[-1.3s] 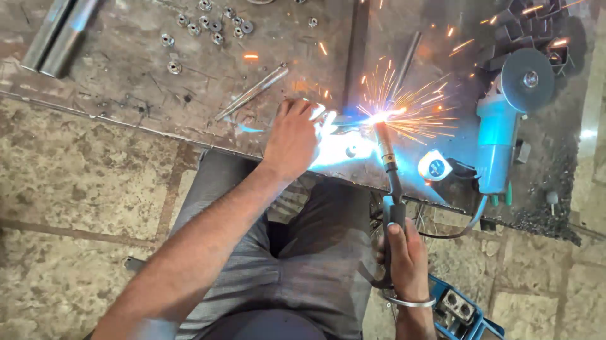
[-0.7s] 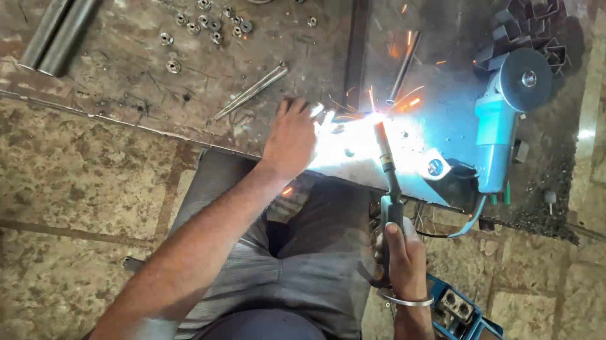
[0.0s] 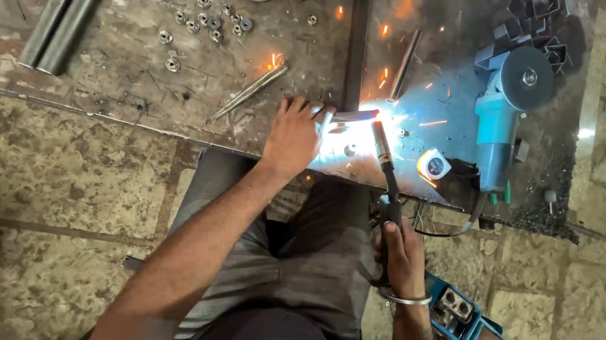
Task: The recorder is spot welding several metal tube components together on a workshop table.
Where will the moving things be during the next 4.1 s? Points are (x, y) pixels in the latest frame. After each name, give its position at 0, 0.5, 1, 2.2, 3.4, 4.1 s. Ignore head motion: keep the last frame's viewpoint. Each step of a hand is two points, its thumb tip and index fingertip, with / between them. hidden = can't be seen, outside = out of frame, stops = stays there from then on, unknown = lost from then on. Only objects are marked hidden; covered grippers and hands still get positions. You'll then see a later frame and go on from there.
left hand: (318, 131)/(330, 106) (331, 125)/(330, 113) (335, 126)/(332, 104) (326, 131)/(330, 109) (312, 130)/(323, 113) (330, 131)/(330, 109)
right hand: (392, 220)/(382, 228) (396, 225)/(388, 221) (397, 226)/(385, 230) (396, 219)/(386, 226) (392, 223)/(381, 228) (397, 222)/(386, 213)

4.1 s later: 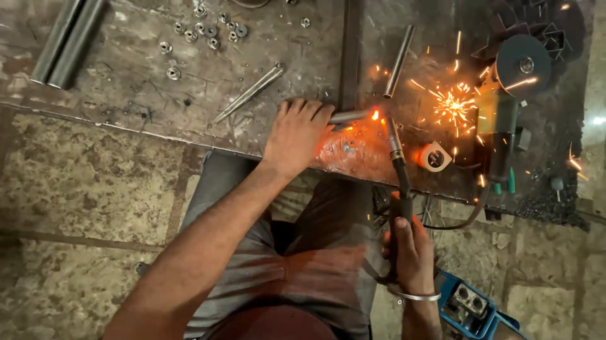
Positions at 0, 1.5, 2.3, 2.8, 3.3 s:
left hand: (331, 129)/(330, 108) (329, 125)/(329, 106) (314, 135)/(318, 122) (320, 123)/(322, 119) (333, 129)/(329, 110)
right hand: (403, 217)/(392, 208) (402, 212)/(392, 223) (399, 212)/(390, 221) (399, 213)/(390, 224) (405, 215)/(394, 220)

